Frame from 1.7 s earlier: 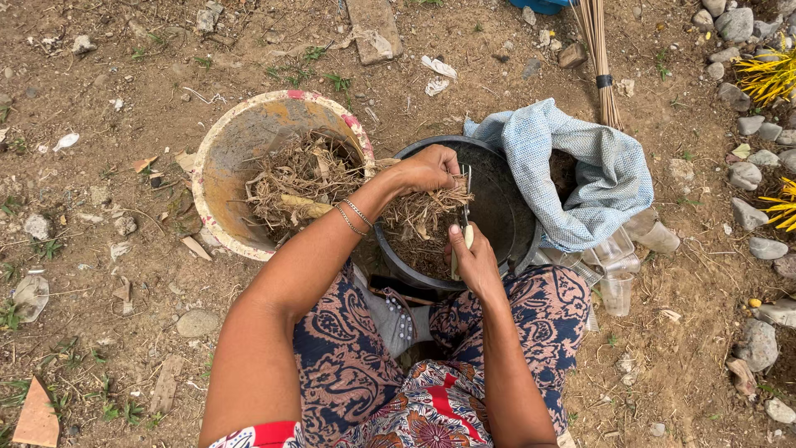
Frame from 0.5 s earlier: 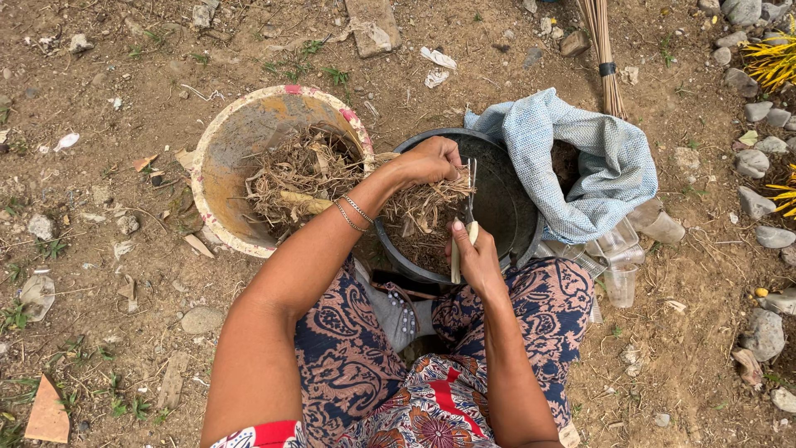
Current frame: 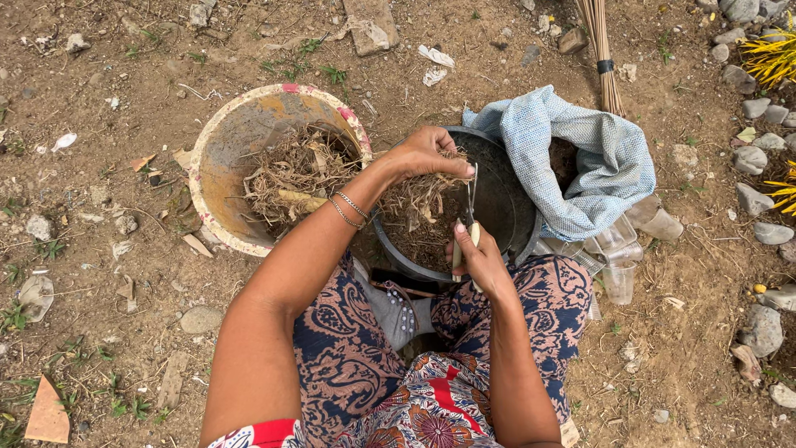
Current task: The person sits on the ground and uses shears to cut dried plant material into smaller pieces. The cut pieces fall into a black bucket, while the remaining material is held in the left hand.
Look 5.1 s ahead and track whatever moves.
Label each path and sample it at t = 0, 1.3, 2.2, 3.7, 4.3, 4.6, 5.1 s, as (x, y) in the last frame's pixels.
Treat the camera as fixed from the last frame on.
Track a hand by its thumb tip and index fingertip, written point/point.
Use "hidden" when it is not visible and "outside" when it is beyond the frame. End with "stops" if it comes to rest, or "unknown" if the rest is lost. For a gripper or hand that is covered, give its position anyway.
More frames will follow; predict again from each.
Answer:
left hand: (462, 173)/(450, 158) (453, 176)/(457, 167) (456, 178)/(460, 169) (458, 177)/(458, 167) (453, 189)/(456, 182) (451, 168)/(450, 161) (457, 171)/(456, 161)

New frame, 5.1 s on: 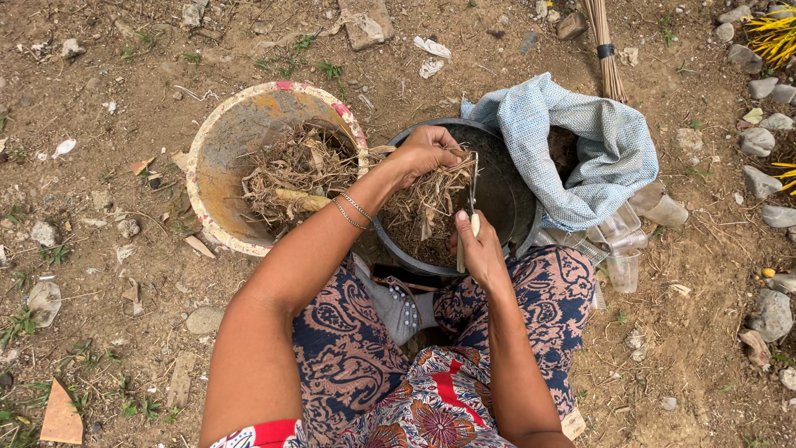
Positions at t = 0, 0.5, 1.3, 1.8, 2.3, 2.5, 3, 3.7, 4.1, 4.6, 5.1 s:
cream-handled shears: (471, 209) (473, 209) (466, 209) (471, 209) (467, 210) (466, 211) (463, 213) (453, 215) stops
bunch of dried plant material: (433, 187) (433, 187) (442, 174) (437, 187) (439, 188) (437, 188) (433, 190) (415, 188) (415, 193) (418, 190) (417, 185)
left hand: (459, 161)/(458, 150) (457, 164)/(456, 153) (457, 139)/(454, 130) (460, 163)/(459, 153) (461, 163)/(459, 153) (461, 163)/(458, 152) (455, 162)/(452, 152) (439, 166)/(437, 155) (439, 176)/(440, 165) (440, 170)/(440, 158) (435, 163)/(433, 153)
right hand: (460, 209)/(459, 230) (460, 210)/(457, 232) (461, 213)/(448, 226) (466, 209)/(452, 226) (462, 212)/(445, 229) (457, 214)/(440, 222) (454, 218)/(442, 227) (444, 218)/(438, 239) (446, 220)/(441, 238) (449, 220)/(439, 242) (446, 221)/(442, 245)

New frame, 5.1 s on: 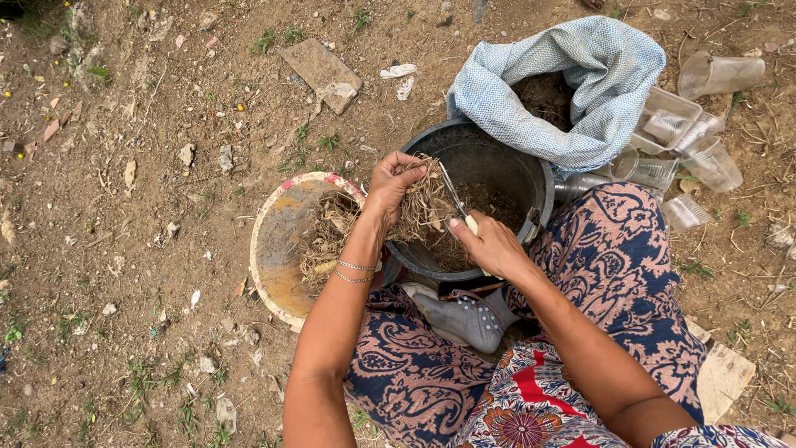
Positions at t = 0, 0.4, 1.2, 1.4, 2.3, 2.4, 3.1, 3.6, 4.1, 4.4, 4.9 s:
left hand: (426, 171)/(419, 164) (423, 172)/(417, 165) (426, 174)/(421, 166) (425, 174)/(419, 167) (417, 180)/(416, 168) (417, 174)/(412, 163) (424, 181)/(421, 169) (427, 187)/(424, 176) (415, 174)/(410, 162) (425, 183)/(423, 173) (429, 182)/(428, 172)

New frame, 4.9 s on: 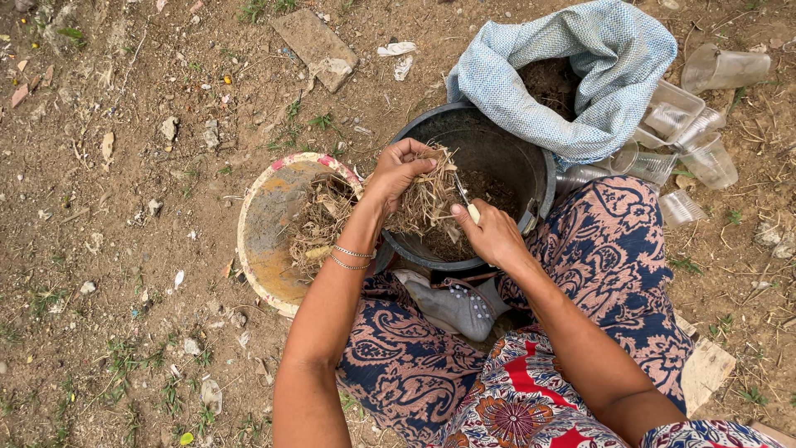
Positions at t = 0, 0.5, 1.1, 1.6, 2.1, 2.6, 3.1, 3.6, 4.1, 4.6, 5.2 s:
left hand: (435, 164)/(434, 153) (437, 166)/(434, 154) (439, 169)/(434, 161) (436, 165)/(429, 156) (437, 168)/(429, 159) (435, 164)/(427, 154) (432, 162)/(424, 152) (429, 160)/(420, 150) (436, 169)/(429, 160) stops

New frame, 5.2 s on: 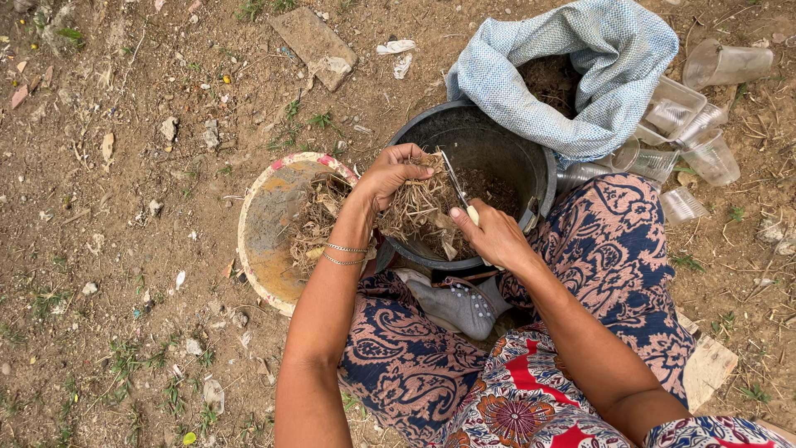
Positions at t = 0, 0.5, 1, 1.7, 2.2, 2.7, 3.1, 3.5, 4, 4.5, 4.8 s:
right hand: (453, 211)/(470, 228) (453, 213)/(471, 212) (453, 213)/(469, 223) (452, 215)/(471, 212) (453, 213)/(470, 214) (453, 210)/(470, 227) (456, 213)/(468, 222) (453, 214)/(472, 220) (457, 213)/(465, 225) (455, 215)/(471, 215) (453, 214)/(471, 215)

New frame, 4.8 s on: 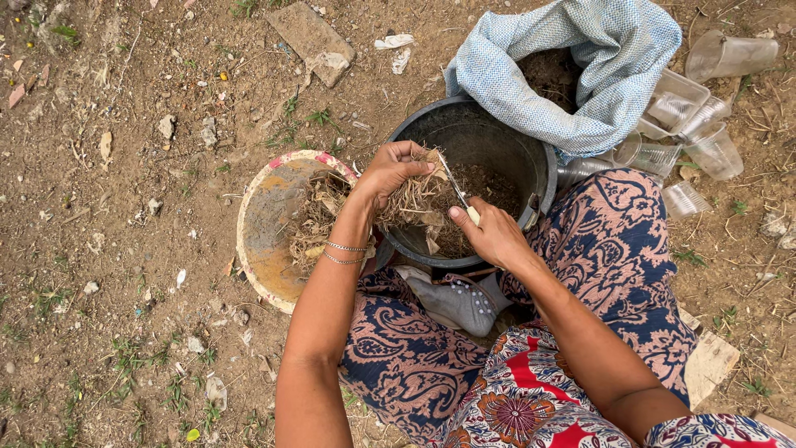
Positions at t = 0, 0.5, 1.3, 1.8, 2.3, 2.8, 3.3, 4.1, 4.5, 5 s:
cream-handled shears: (465, 202) (464, 202) (467, 201) (468, 201) (466, 201) (470, 199) (478, 192) (471, 189) (470, 185) (467, 179)
bunch of dried plant material: (415, 189) (417, 193) (413, 186) (417, 191) (418, 189) (425, 191) (428, 186) (425, 183) (429, 175) (432, 166)
left hand: (432, 167)/(430, 161) (436, 175)/(434, 168) (429, 164)/(426, 147) (435, 169)/(430, 158) (435, 166)/(429, 155) (439, 165)/(433, 153) (444, 162)/(438, 148) (442, 157)/(435, 143) (435, 144)/(425, 133) (458, 157)/(437, 138)
right hand: (452, 208)/(470, 208) (453, 210)/(469, 212) (455, 210)/(472, 213) (454, 209)/(475, 218) (453, 209)/(472, 204) (469, 215)/(468, 200) (474, 207)/(491, 210) (466, 210)/(484, 228) (467, 204)/(474, 214) (472, 196)/(477, 186)

